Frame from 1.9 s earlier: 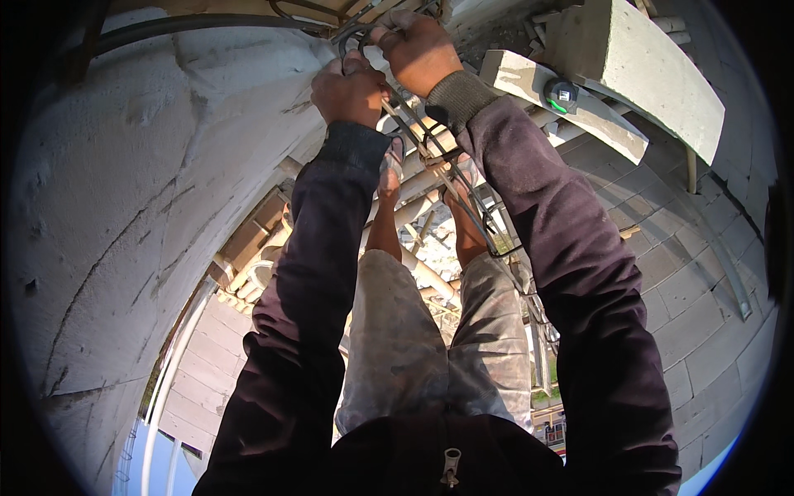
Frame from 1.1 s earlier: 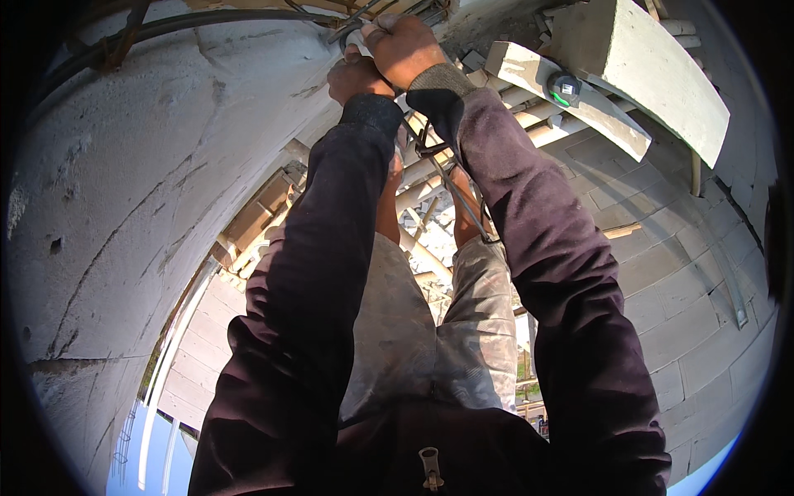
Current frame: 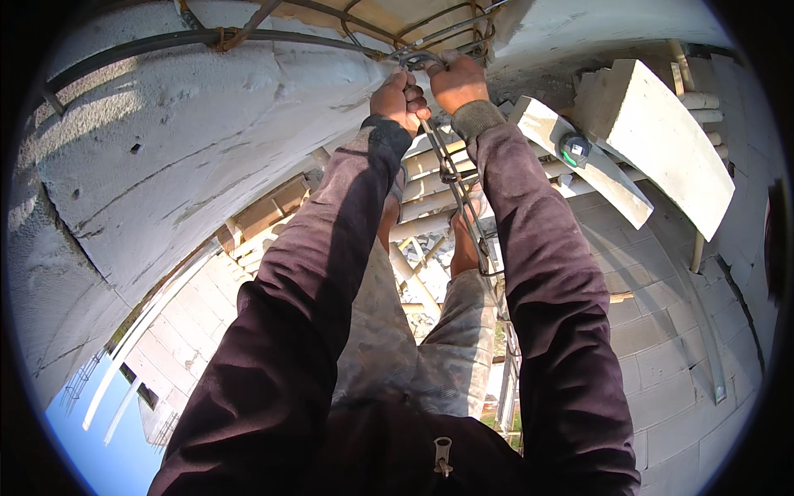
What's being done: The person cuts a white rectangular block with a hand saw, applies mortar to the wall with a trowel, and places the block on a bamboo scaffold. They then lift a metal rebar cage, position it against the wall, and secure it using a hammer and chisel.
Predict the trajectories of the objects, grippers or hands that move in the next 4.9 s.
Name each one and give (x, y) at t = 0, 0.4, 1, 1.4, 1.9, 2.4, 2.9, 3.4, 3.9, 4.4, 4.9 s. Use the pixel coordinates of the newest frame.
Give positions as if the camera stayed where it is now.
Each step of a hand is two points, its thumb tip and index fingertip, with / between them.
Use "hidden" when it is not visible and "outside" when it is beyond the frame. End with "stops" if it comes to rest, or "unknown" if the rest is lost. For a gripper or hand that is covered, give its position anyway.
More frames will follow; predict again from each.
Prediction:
long steel rebar cage: (471, 223) (440, 171) (447, 164) (456, 171) (458, 167) (454, 179) (453, 186) (467, 202) (476, 221) (521, 322) (506, 314)
left hand: (401, 69)/(411, 78) (408, 52)/(428, 76) (430, 41)/(436, 68) (427, 41)/(439, 69) (405, 57)/(418, 87) (386, 69)/(394, 94) (374, 82)/(384, 99) (403, 85)/(421, 90) (398, 77)/(402, 92) (388, 72)/(387, 80) (380, 63)/(374, 71)
right hand: (425, 65)/(433, 60) (455, 59)/(465, 60) (482, 53)/(485, 52) (487, 50)/(489, 50) (487, 54)/(488, 53) (449, 62)/(455, 61) (437, 82)/(437, 99) (442, 80)/(451, 99) (522, 161)/(528, 161) (516, 293)/(521, 292) (510, 299)/(505, 310)

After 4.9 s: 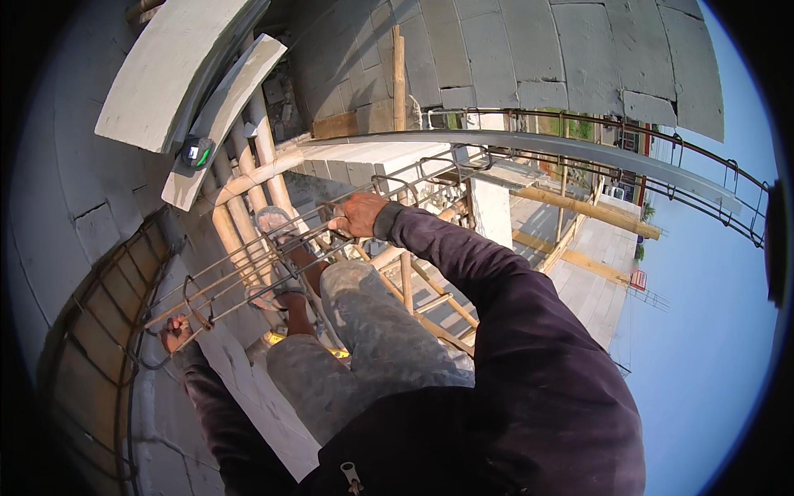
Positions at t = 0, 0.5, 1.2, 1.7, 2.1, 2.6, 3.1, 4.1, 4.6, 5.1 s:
long steel rebar cage: (372, 205) (270, 251) (228, 280) (205, 292) (210, 300) (212, 299) (206, 292) (205, 252) (209, 235) (213, 266)
left hand: (160, 322)/(166, 328) (166, 324)/(176, 324) (158, 342)/(166, 340) (160, 349)/(168, 352) (172, 355)/(179, 359) (190, 370)/(196, 370) (163, 341)/(171, 342) (148, 387)/(134, 390) (126, 382)/(126, 379) (125, 383)/(124, 382)
right hand: (329, 225)/(352, 220) (232, 209)/(245, 202) (156, 316)/(161, 312) (162, 330)/(162, 321) (167, 330)/(163, 318) (160, 332)/(167, 319) (154, 312)/(157, 306) (147, 280)/(152, 277) (153, 263)/(159, 254) (141, 275)/(149, 262)

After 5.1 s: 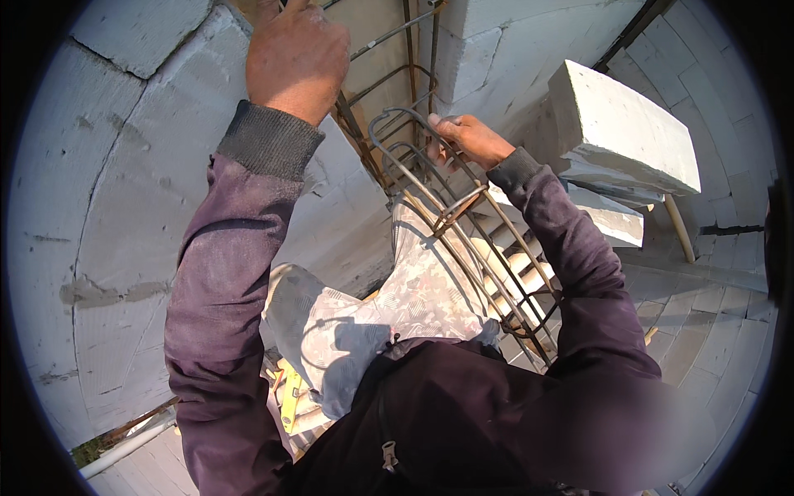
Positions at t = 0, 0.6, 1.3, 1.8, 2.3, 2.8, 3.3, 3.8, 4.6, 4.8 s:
long steel rebar cage: (478, 242) (475, 251) (486, 266) (569, 375) stops
wooden-handled hammer: hidden hidden hidden hidden (291, 412) (326, 391) (325, 375) (281, 406) (375, 217) (479, 70)
left hand: (323, 36)/(315, 42) (323, 41)/(324, 46) (320, 43)/(322, 44) (324, 33)/(322, 37) (389, 99)/(363, 91) (321, 403)/(315, 405) (347, 389)/(331, 385) (302, 438)/(291, 429) (219, 278)/(219, 224) (257, 392)/(258, 361)
right hand: (431, 130)/(438, 147) (427, 142)/(429, 145) (435, 160)/(439, 157) (559, 162)/(566, 165) (406, 2)/(398, 3) (416, 6)/outside (373, 35)/(400, 42) (370, 64)/(378, 70) (333, 287)/(368, 275) (353, 131)/(393, 151)

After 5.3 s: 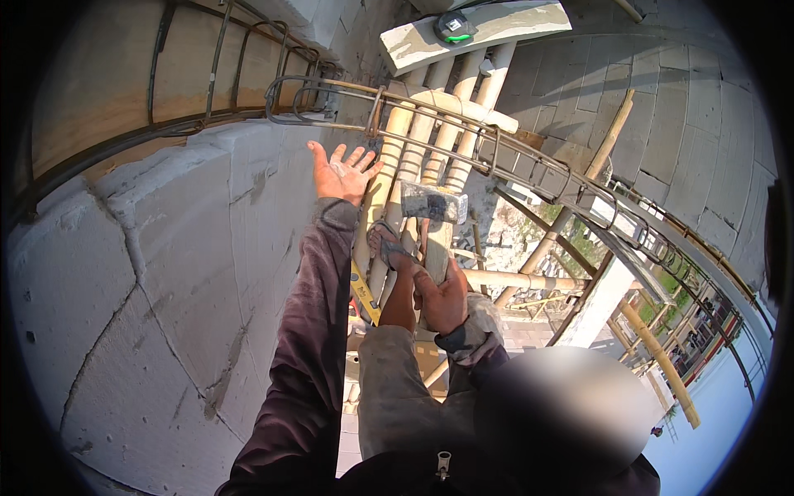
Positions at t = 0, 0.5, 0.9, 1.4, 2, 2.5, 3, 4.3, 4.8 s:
long steel rebar cage: (540, 174) (565, 185) (545, 173) (482, 155) (480, 155) (482, 155) (598, 246) stops
wooden-handled hammer: (437, 236) (416, 272) (411, 285) (422, 285) (428, 285) (425, 284) (429, 269) (513, 316) (455, 255)
left hand: (311, 148)/(341, 154) (355, 126)/(353, 103) (356, 136)/(351, 105) (378, 129)/(380, 111) (365, 135)/(361, 107) (357, 127)/(362, 112) (350, 153)/(358, 146) (379, 445)/(378, 437) (421, 265)/(432, 248)
right hand: (413, 270)/(418, 262) (403, 300)/(412, 293) (401, 311)/(411, 307) (408, 311)/(414, 309) (413, 309)/(419, 308) (412, 309)/(418, 302) (416, 296)/(420, 295) (500, 327)/(495, 322) (447, 274)/(455, 265)

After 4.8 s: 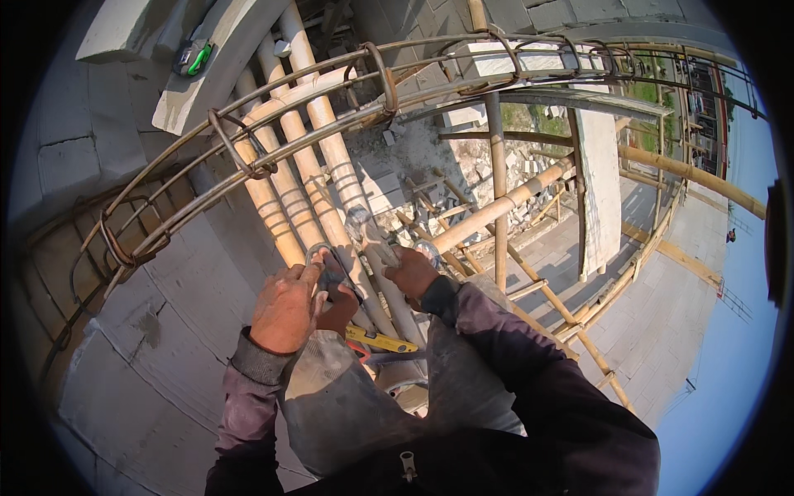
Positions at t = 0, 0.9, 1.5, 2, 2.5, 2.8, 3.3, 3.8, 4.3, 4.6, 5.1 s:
wooden-handled hammer: (378, 246) (315, 239) (386, 149) (405, 184) (395, 186) (392, 181) (400, 187) (408, 193) (433, 199) (416, 199) (425, 181)
left hand: (318, 299)/(317, 272) (304, 292)/(310, 292) (334, 265)/(332, 265) (324, 253)/(321, 253) (332, 256)/(316, 251) (334, 265)/(312, 255) (346, 261)/(317, 253) (241, 330)/(230, 325) (166, 285)/(147, 270) (189, 270)/(178, 261) (190, 262)/(181, 256)
right hand: (385, 272)/(391, 254) (344, 264)/(342, 252) (416, 159)/(412, 152) (428, 197)/(429, 191) (433, 208)/(435, 201) (426, 209)/(429, 201) (415, 214)/(419, 207) (409, 209)/(408, 205) (429, 200)/(421, 201) (416, 195)/(407, 197) (425, 180)/(417, 179)

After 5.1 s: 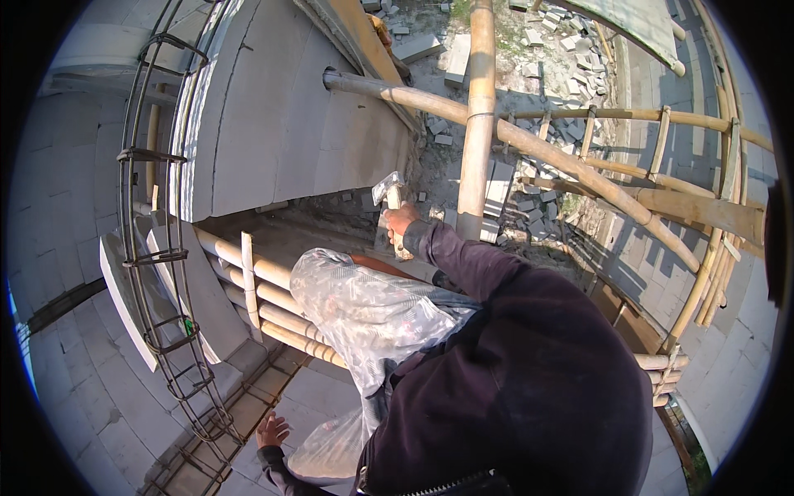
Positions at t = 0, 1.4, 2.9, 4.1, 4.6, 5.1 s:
wooden-handled hammer: (395, 207) (317, 186) (291, 237) (291, 318) (292, 317) (301, 312)
left hand: (270, 416)/(274, 413) (271, 423)/(275, 416) (315, 414)/(308, 409) (376, 338)/(368, 339) (376, 351)/(374, 349) (318, 393)/(311, 378)
right hand: (392, 207)/(386, 214) (311, 196)/(320, 190) (303, 225)/(305, 221) (307, 305)/(302, 290) (310, 306)/(301, 292) (420, 128)/(430, 109)

